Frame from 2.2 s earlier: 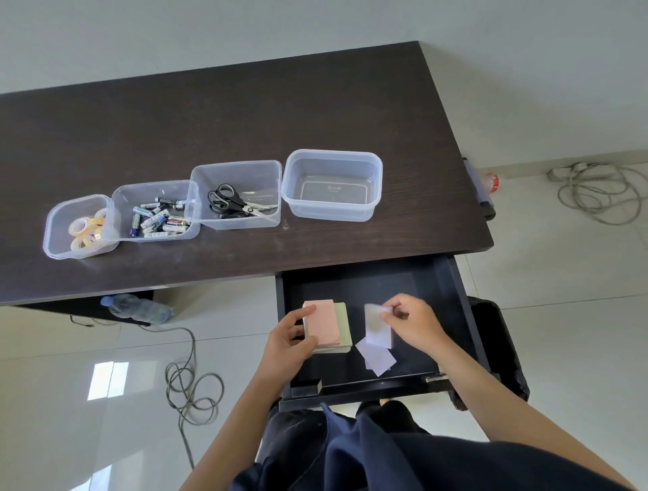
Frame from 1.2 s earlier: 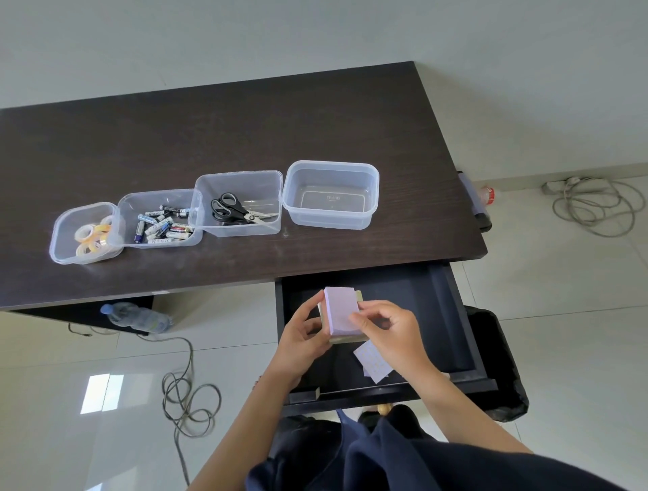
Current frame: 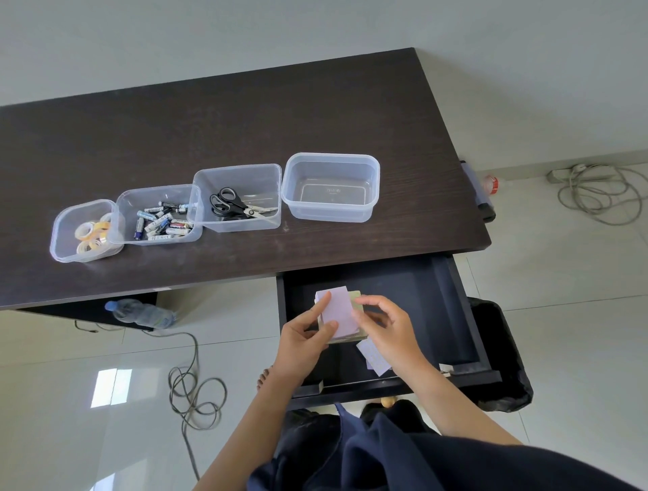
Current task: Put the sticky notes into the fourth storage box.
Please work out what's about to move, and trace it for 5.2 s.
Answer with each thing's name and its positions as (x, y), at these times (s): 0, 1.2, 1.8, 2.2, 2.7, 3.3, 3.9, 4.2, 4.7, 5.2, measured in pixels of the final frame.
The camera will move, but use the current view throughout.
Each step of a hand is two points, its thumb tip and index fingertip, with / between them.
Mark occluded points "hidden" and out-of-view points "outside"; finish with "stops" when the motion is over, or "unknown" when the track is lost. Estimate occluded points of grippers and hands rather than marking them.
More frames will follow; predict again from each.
stack of green and pink sticky notes: (343, 332) (335, 327) (347, 323) (328, 319) (267, 308) (232, 295) (211, 290) (224, 279) (288, 169) (318, 175)
purple sticky note pad: (337, 312) (321, 316) (334, 310) (317, 309) (253, 289) (221, 273) (197, 271) hidden hidden hidden
purple sticky note pad: (375, 355) (390, 326) (385, 292) (337, 277) (267, 281) (231, 266) (214, 272) (222, 262) (273, 153) (309, 157)
left hand: (335, 324)/(331, 295) (321, 326)/(321, 308) (333, 320)/(334, 304) (315, 316)/(317, 296) (262, 297)/(263, 270) (223, 284)/(230, 249) (200, 286)/(209, 248) (211, 273)/(223, 238) (264, 175)/(272, 134) (298, 166)/(314, 160)
right hand: (354, 311)/(355, 303) (394, 324)/(400, 312) (388, 287)/(388, 282) (339, 282)/(351, 249) (260, 305)/(267, 293) (230, 274)/(243, 255) (200, 284)/(237, 247) (207, 271)/(242, 234) (272, 168)/(292, 125) (303, 167)/(317, 142)

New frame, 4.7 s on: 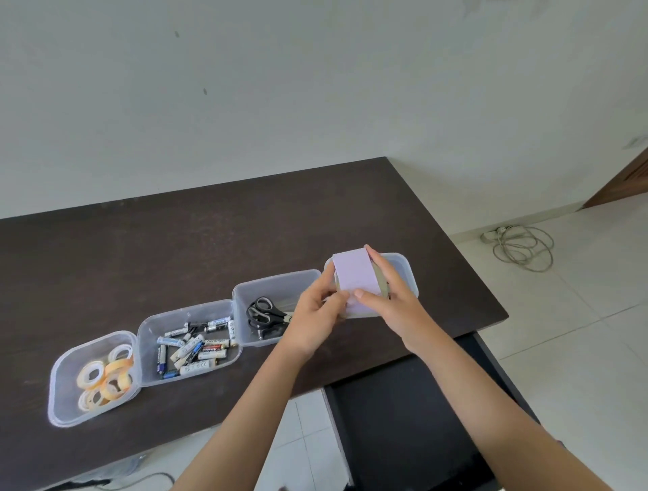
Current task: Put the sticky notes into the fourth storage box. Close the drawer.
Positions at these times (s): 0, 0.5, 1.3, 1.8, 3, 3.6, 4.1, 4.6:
stack of green and pink sticky notes: (369, 285) (368, 280) (356, 290) stops
purple sticky note pad: (355, 273) (359, 263) (343, 284) stops
left hand: (343, 292)/(351, 256) (351, 274)/(360, 265) (356, 313)/(331, 255) (358, 313)/(333, 255) (356, 314)/(331, 256) (362, 315)/(324, 251) (386, 424)/(356, 371) outside/(360, 486)
right hand: (353, 287)/(364, 246) (355, 274)/(358, 248) (342, 289)/(362, 274) (340, 287)/(356, 277) (334, 285)/(346, 264) (346, 271)/(364, 251) (429, 397)/(446, 373) outside/(517, 474)

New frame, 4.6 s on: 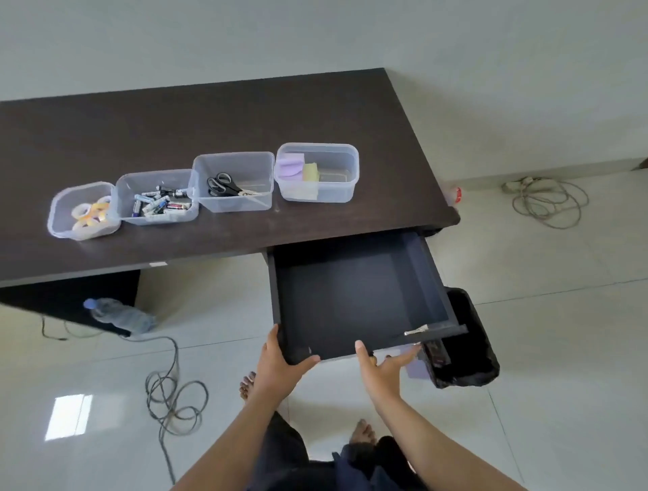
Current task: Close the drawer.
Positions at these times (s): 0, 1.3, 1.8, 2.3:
black desk drawer: (356, 296) (350, 261) hidden hidden
left hand: (322, 358)/(278, 325) (298, 265)/(266, 231) (289, 250)/(257, 231) (289, 261)/(257, 229)
right hand: (356, 343)/(415, 341) (327, 258)/(369, 258) (331, 249)/(340, 252) (342, 257)/(360, 248)

